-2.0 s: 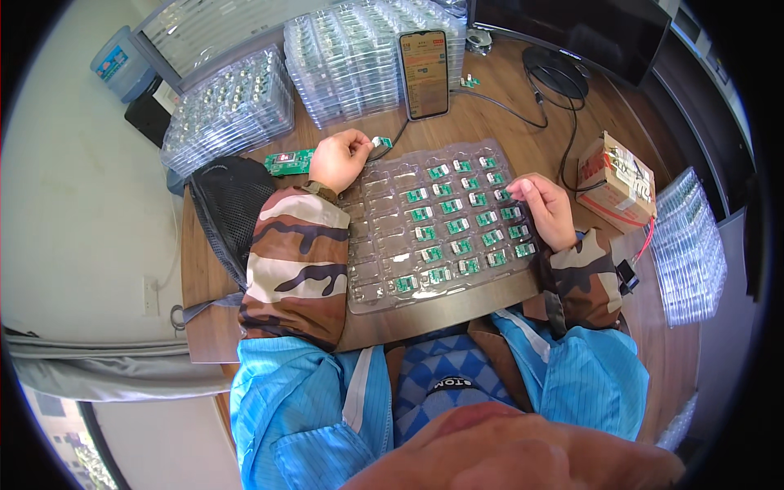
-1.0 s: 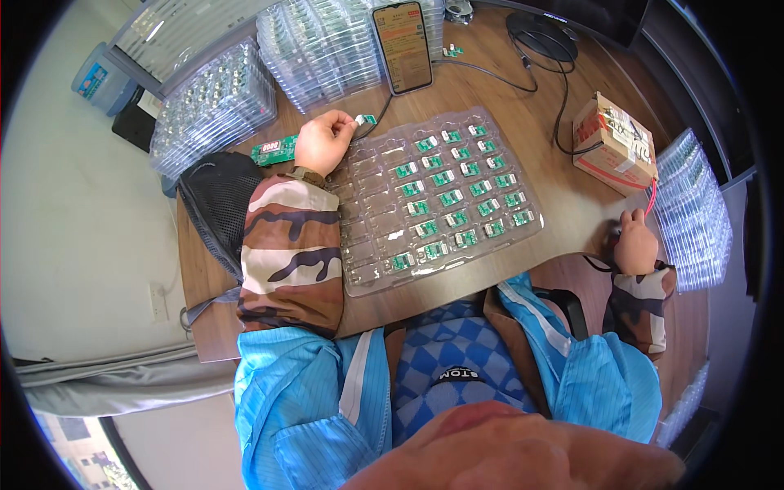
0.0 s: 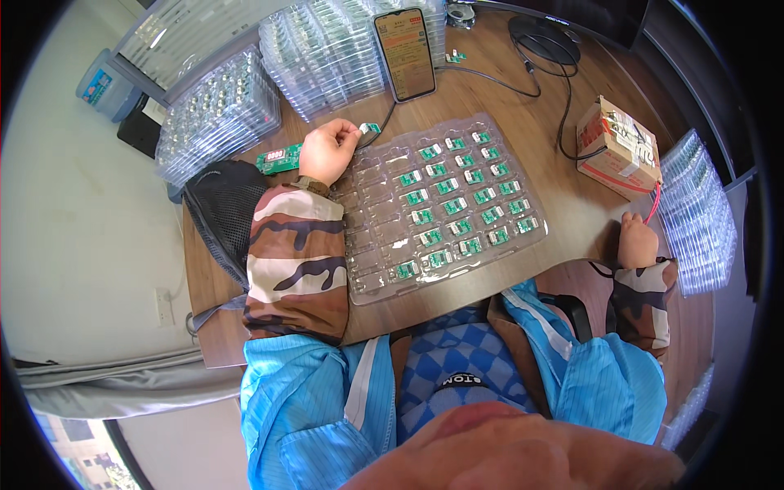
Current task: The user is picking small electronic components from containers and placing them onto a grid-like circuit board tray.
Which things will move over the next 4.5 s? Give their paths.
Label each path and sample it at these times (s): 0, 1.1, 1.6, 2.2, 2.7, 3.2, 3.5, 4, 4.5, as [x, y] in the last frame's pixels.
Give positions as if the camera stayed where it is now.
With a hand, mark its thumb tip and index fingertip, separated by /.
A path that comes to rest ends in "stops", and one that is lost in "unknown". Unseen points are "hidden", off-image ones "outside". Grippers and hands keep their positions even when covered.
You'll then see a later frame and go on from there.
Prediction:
small green circuit board with white socket: hidden [372, 128] [371, 125] [378, 123] [381, 128] [437, 118] stops
small green circuit board with white socket: [407, 269] [407, 269] [407, 269] [407, 269] [407, 269] [407, 269] [407, 269] [406, 273] [397, 228]
right hand: [629, 234]/[629, 224] [628, 235]/[628, 224] [631, 238]/[630, 224] [394, 111]/[393, 106] [367, 119]/[368, 127] [436, 114]/[435, 109] [414, 231]/[412, 229] [426, 268]/[419, 262] [407, 229]/[391, 226]

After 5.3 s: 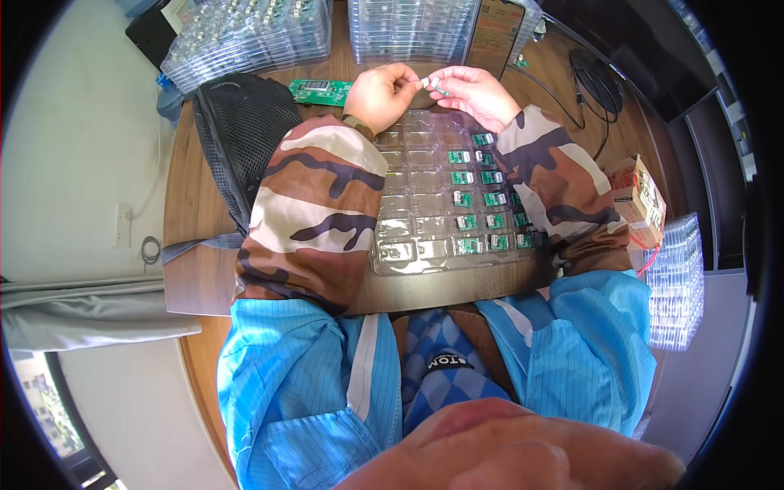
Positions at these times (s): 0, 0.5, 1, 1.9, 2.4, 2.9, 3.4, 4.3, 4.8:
small green circuit board with white socket: [437, 87] [434, 85] [436, 86] [436, 90] [423, 87] stops
left hand: [417, 84]/[411, 81] [419, 88]/[413, 85] [420, 88]/[413, 84] [420, 90]/[414, 85] [407, 87]/[402, 84] stops
right hand: [438, 84]/[430, 81] [434, 91]/[432, 83] [434, 92]/[434, 83] [440, 101]/[435, 82] [619, 273]/[625, 259] [612, 280]/[612, 272] stops

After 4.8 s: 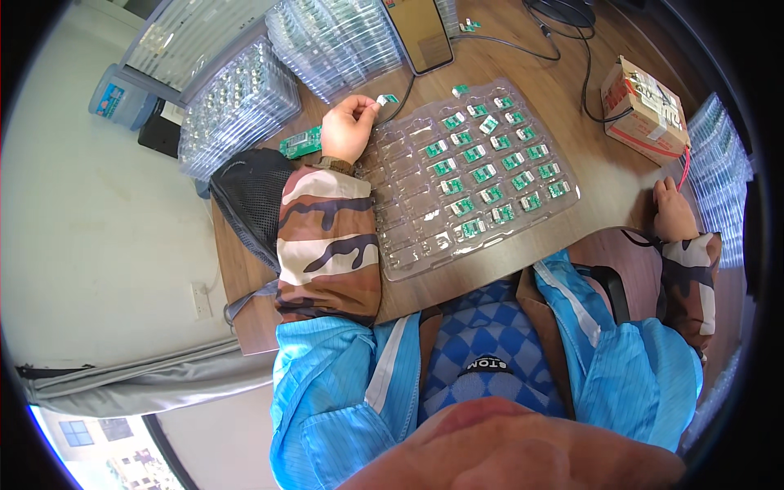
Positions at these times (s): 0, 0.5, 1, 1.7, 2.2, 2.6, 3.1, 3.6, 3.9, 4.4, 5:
small green circuit board with white socket: [459, 91] [459, 91] [459, 91] [459, 91] [458, 90] [464, 90] [510, 111] hidden hidden [729, 125] hidden
small green circuit board with white socket: [388, 99] [389, 100] [390, 102] [395, 107] [393, 100] [396, 101] [375, 105] [366, 109] stops
test cable with white plug: [381, 100] [381, 102] [382, 105] [386, 109] [385, 102] [387, 102] [368, 107] [360, 110] stops
left hand: [374, 107]/[372, 106] [376, 108]/[373, 107] [377, 110]/[374, 110] [380, 114]/[377, 114] [379, 108]/[375, 108] [383, 108]/[378, 107] [362, 111]/[362, 113] [353, 113]/[354, 116] [352, 115]/[352, 119] unknown
right hand: [665, 209]/[660, 198] [664, 213]/[662, 200] [480, 70]/[479, 46] [437, 47]/[440, 28] [465, 86]/[461, 80] [464, 90]/[464, 83] [507, 127]/[495, 114] [726, 129]/[724, 114] unknown

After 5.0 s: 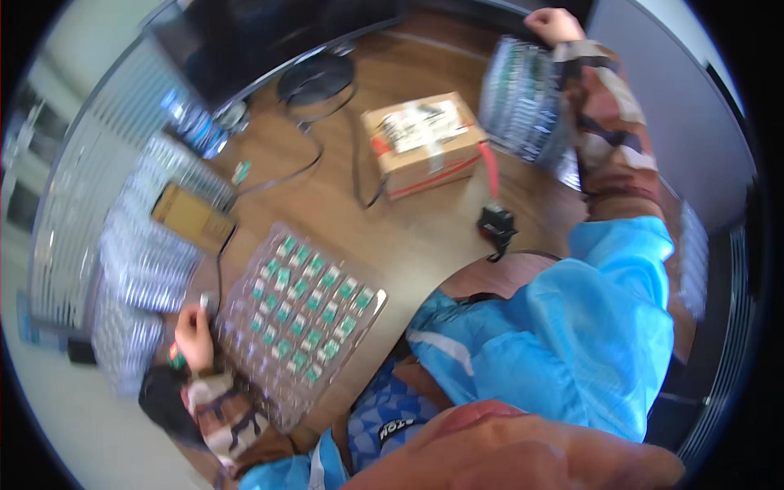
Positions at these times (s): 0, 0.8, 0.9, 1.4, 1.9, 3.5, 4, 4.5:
small green circuit board with white socket: [206, 299] [218, 278] stops
test cable with white plug: [203, 303] [213, 283] stops
left hand: [200, 306]/[201, 307] [211, 290]/[209, 288] stops
right hand: [537, 22]/[537, 20] [257, 249]/[242, 242] [267, 236]/[256, 228] [279, 208]/[275, 210] [278, 214]/[277, 217] [278, 222]/[279, 223] [277, 223]/[278, 224] [286, 230]/[281, 223]

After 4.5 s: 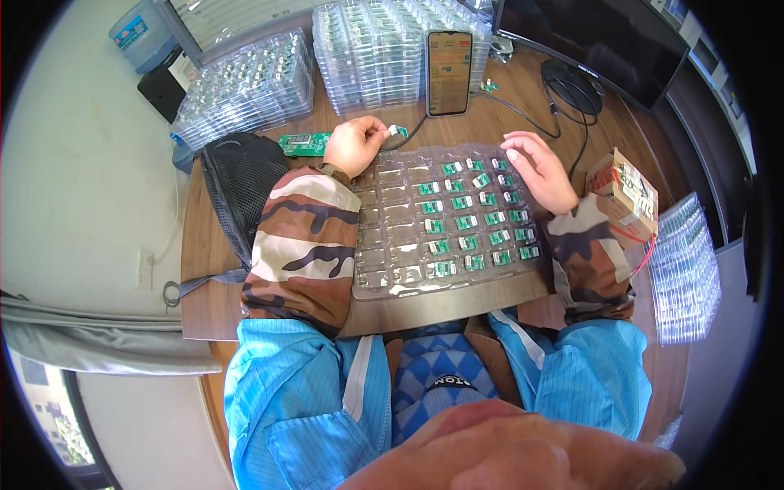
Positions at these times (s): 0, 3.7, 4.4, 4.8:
right hand: [515, 156]/[511, 148] [615, 285]/[616, 270] [418, 121]/[416, 116] [403, 129]/[402, 134]

